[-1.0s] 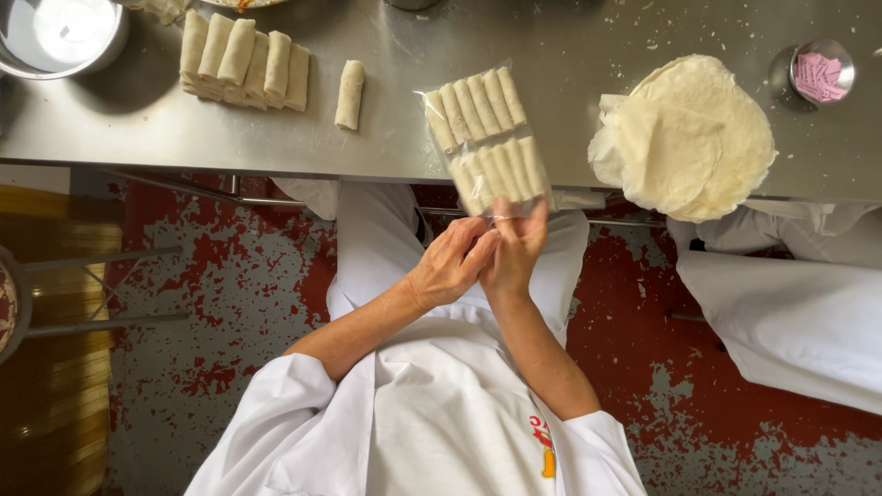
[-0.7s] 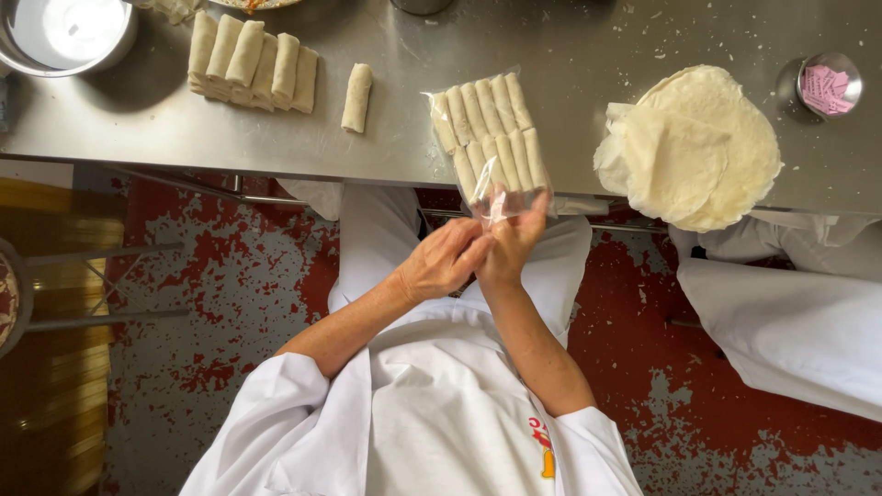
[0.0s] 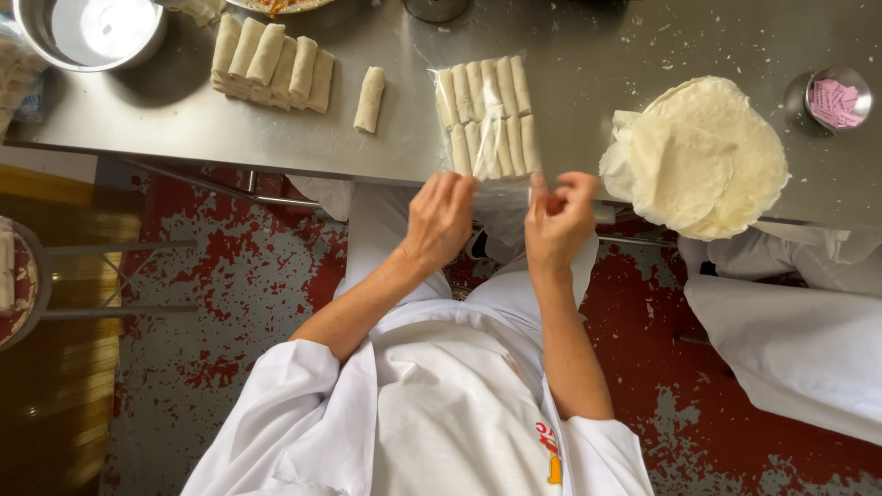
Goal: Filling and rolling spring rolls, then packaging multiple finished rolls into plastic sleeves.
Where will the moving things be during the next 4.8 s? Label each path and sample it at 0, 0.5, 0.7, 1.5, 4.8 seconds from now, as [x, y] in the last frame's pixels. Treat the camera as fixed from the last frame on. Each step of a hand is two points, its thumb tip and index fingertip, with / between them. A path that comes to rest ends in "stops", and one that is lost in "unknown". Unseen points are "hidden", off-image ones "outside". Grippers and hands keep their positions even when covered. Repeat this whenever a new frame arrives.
left hand: [467, 188]/[472, 186] [479, 176]/[464, 140] [481, 179]/[458, 137] [429, 187]/[439, 168] unknown
right hand: [533, 175]/[556, 182] [501, 199]/[501, 224] [500, 200]/[501, 222] [442, 182]/[495, 129] [584, 126]/[591, 124]

